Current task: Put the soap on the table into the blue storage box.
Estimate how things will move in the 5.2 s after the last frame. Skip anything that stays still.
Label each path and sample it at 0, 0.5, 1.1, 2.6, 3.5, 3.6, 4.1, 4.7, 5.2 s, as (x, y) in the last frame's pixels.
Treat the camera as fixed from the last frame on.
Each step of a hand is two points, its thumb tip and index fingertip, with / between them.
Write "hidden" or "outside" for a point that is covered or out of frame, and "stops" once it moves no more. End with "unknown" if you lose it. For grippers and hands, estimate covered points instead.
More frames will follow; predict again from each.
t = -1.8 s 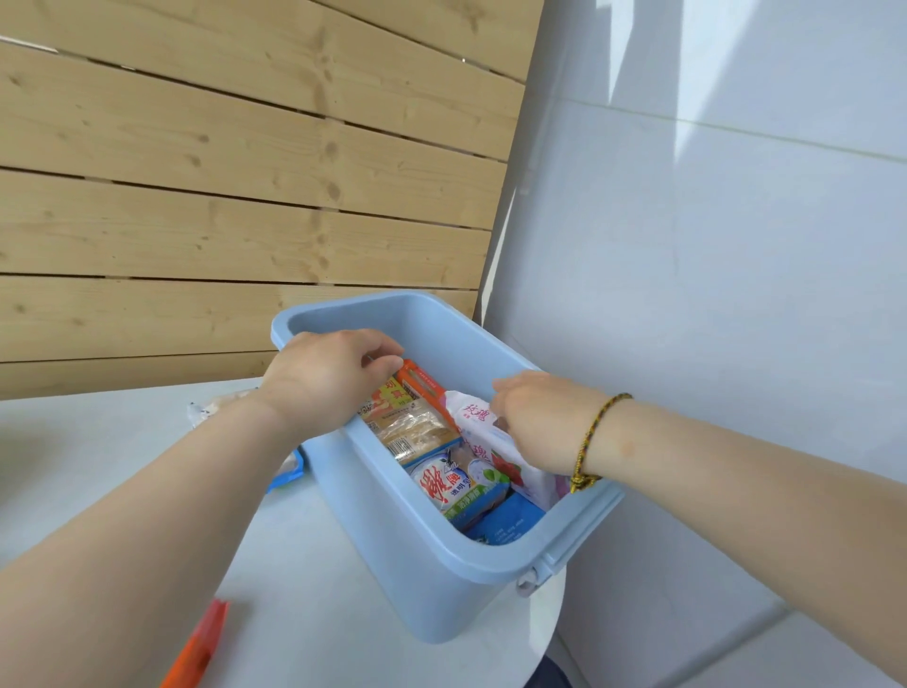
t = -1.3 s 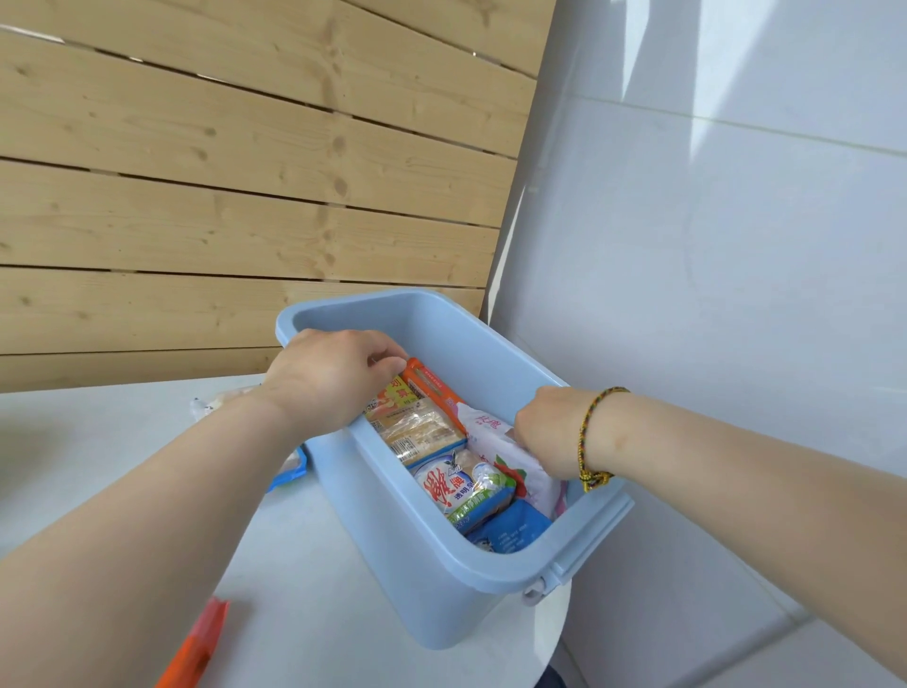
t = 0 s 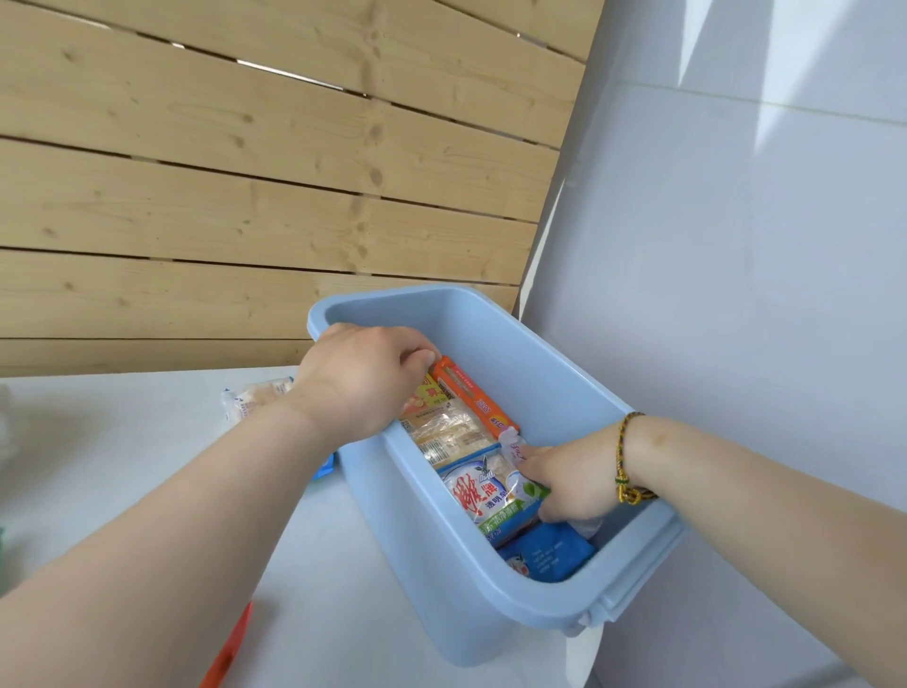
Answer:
clear soap packet with blue end: (266, 409) (266, 409) (266, 409) (438, 281) (393, 378) (393, 378) (403, 385) (418, 398) (418, 398)
orange soap packet: (227, 653) (227, 653) (227, 653) (227, 653) (227, 653) (227, 653) (227, 653) (58, 680) (171, 373)
left hand: (426, 332)/(441, 346) (408, 328)/(415, 345) outside (293, 383)/(258, 344) (390, 386)/(407, 381) (384, 368)/(389, 383) outside outside (6, 559)/outside
right hand: (529, 504)/(528, 489) (546, 497)/(552, 497) (387, 332)/(376, 319) (461, 311)/(418, 228) (411, 385)/(369, 351) (411, 389)/(370, 350) (295, 308)/(264, 291) outside/(68, 574) (186, 434)/(162, 262)

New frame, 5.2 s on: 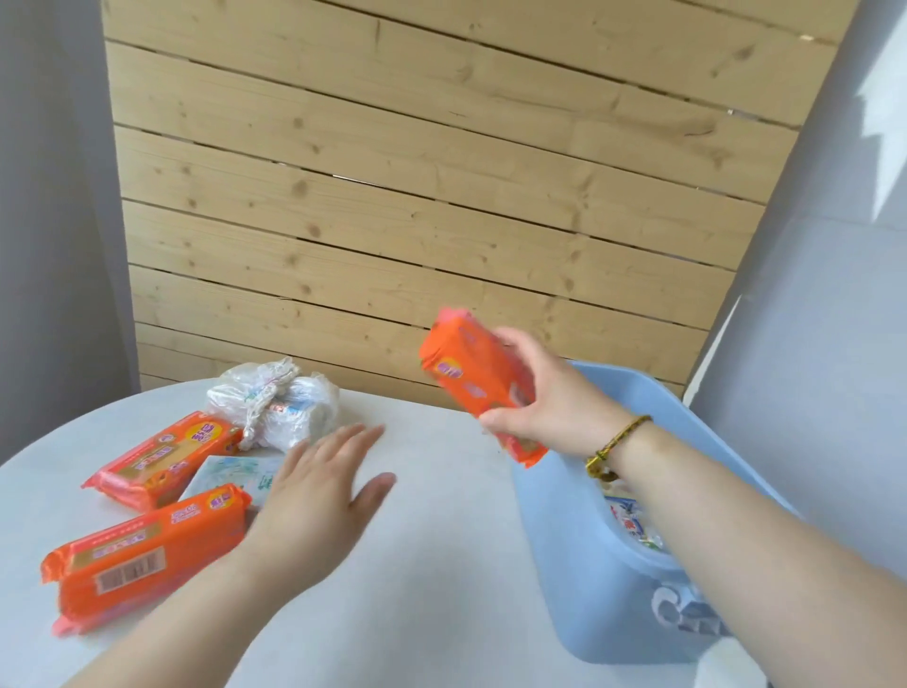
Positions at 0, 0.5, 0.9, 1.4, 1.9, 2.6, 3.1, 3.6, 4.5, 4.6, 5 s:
orange soap packet: (479, 383) (583, 408) (563, 407) (570, 407) (585, 405) stops
orange soap packet: (146, 557) (146, 557) (146, 557) (146, 557) (146, 557) (215, 486) (553, 344) (601, 444) (618, 472) stops
orange soap packet: (164, 460) (164, 460) (164, 460) (164, 460) (164, 460) (164, 460) (164, 460) (164, 460) (164, 460) (164, 460) (186, 452)
left hand: (391, 458)/(383, 403) (608, 470)/(548, 395) (592, 459)/(544, 385) (592, 451)/(542, 395) (235, 510)/(217, 442) (136, 485)/(126, 456) (541, 350)/(513, 306) (588, 447)/(561, 385) (475, 411)/(470, 385) (393, 426)/(396, 408) (174, 489)/(138, 437)
right hand: (474, 418)/(475, 329) (606, 436)/(581, 374) (574, 423)/(550, 379) (561, 434)/(561, 371) (362, 419)/(347, 346) (214, 454)/(231, 410) (571, 326)/(564, 338) (616, 431)/(614, 447) (621, 396)/(618, 399) (594, 360)/(580, 365) (269, 495)/(258, 460)

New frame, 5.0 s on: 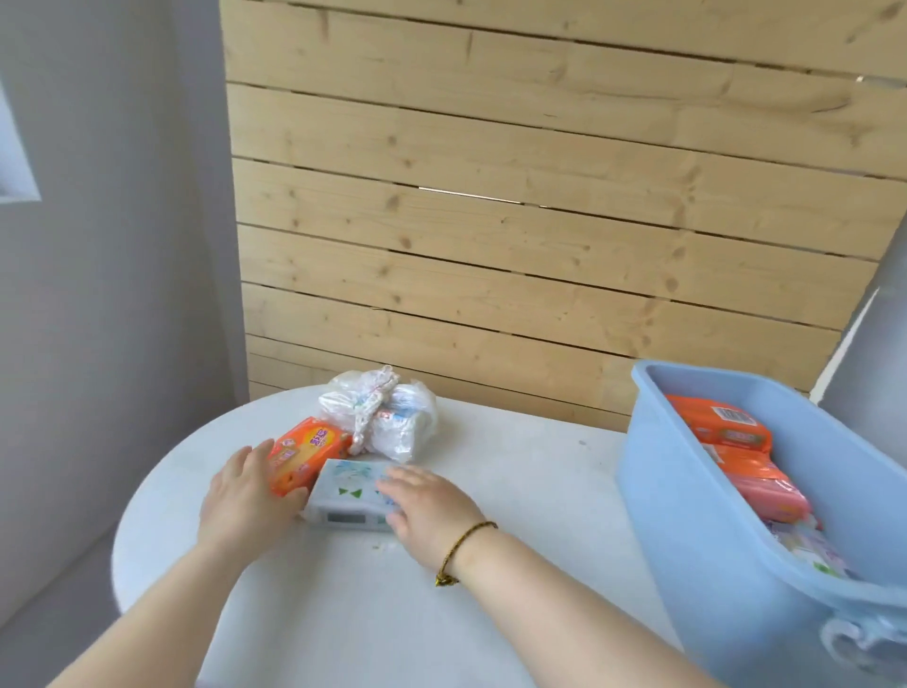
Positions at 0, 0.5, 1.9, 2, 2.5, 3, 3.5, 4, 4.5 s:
orange soap packet: (299, 455) (278, 454) (707, 446) (704, 446) (711, 443) (748, 454) stops
white and green soap packet: (354, 495) (354, 495) (354, 495) (354, 495) (354, 495) (354, 495) (370, 495) (368, 518) (356, 483)
left hand: (300, 491)/(265, 441) (292, 472)/(235, 423) (712, 451)/(662, 388) (711, 451)/(661, 388) (714, 450)/(666, 395) (358, 525)/(348, 494) (346, 509)/(314, 463) (358, 497)/(337, 454) (351, 495)/(353, 453)
right hand: (386, 500)/(371, 465) (356, 512)/(358, 460) (722, 478)/(687, 395) (715, 477)/(681, 394) (708, 459)/(695, 392) (485, 463)/(475, 432) (358, 488)/(385, 442) (344, 509)/(373, 475) (373, 511)/(363, 436)

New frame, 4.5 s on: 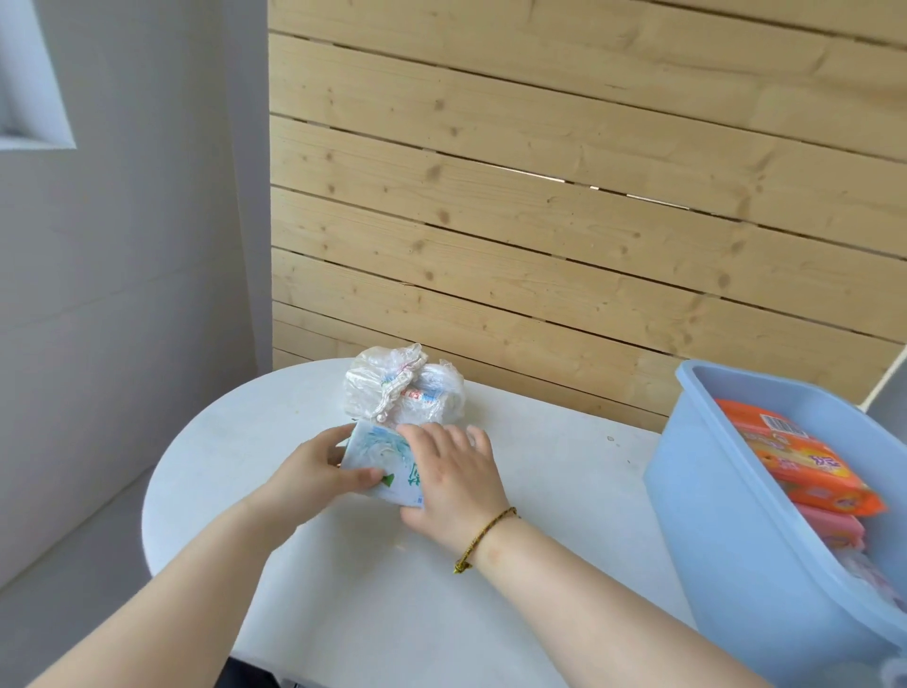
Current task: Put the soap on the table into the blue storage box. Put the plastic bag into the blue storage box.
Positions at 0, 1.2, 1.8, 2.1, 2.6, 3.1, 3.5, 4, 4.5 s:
white and green soap packet: (390, 465) (903, 455) (849, 482) (846, 482) (836, 460) (827, 439) stops
knotted clear plastic bag: (404, 386) (404, 386) (404, 386) (404, 386) (404, 386) (404, 386) (396, 388) (405, 404) (597, 343)
left hand: (382, 476)/(385, 433) (765, 467)/(748, 403) (764, 469)/(755, 407) (765, 466)/(755, 407) (590, 472)/(596, 449) (358, 497)/(352, 473) (360, 488)/(356, 466) (356, 481)/(354, 460) (472, 457)/(474, 438)
right hand: (403, 493)/(396, 416) (906, 419)/outside (849, 451)/(816, 448) (842, 435)/(798, 421) (746, 377)/(711, 369) (439, 464)/(458, 395) (377, 406)/(408, 340) (398, 420)/(420, 364) (603, 375)/(618, 276)

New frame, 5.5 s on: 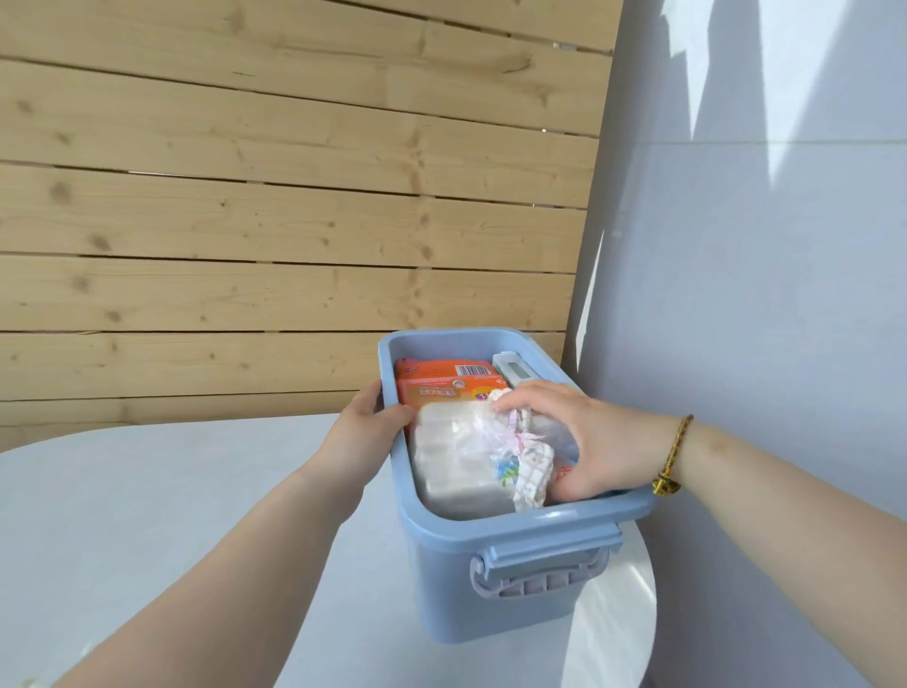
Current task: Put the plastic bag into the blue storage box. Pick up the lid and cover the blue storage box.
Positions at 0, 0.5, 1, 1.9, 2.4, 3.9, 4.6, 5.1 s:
knotted clear plastic bag: (489, 454) (380, 405) (380, 405) (380, 405) (380, 405) (380, 405) hidden hidden
blue storage box: (503, 485) (503, 485) (408, 486) (301, 468) (284, 485) stops
white box lid with handle: hidden hidden hidden outside outside outside (51, 466) (305, 332)
left hand: (410, 413)/(428, 389) (408, 413)/(390, 360) (343, 445)/(292, 390) (272, 445)/(270, 403) outside outside outside (119, 327)/(108, 308)
right hand: (533, 488)/(480, 407) (585, 452)/(580, 419) (505, 417)/(476, 394) (384, 427)/(368, 406) outside outside (297, 461)/(241, 416) (449, 306)/(439, 301)

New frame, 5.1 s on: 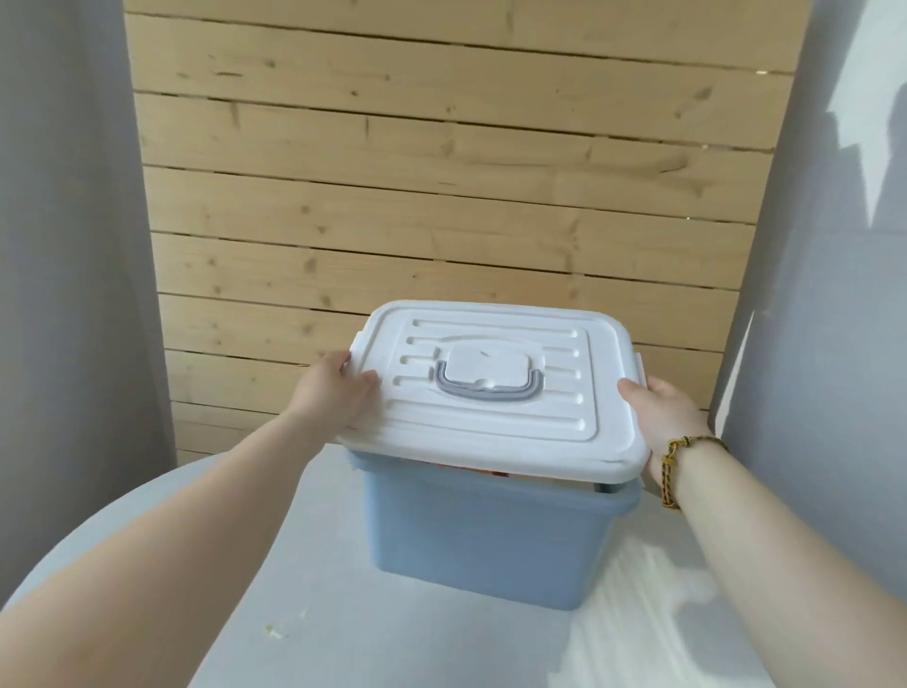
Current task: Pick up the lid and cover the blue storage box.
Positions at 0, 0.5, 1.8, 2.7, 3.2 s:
white box lid with handle: (489, 386) (491, 437) (493, 436) (486, 432) (488, 421)
left hand: (370, 368)/(356, 353) (368, 415)/(378, 412) (368, 406)/(342, 374) (466, 424)/(461, 400) (460, 431)/(454, 415)
right hand: (615, 377)/(605, 371) (610, 434)/(610, 448) (605, 434)/(645, 443) (612, 434)/(623, 412) (637, 406)/(629, 384)

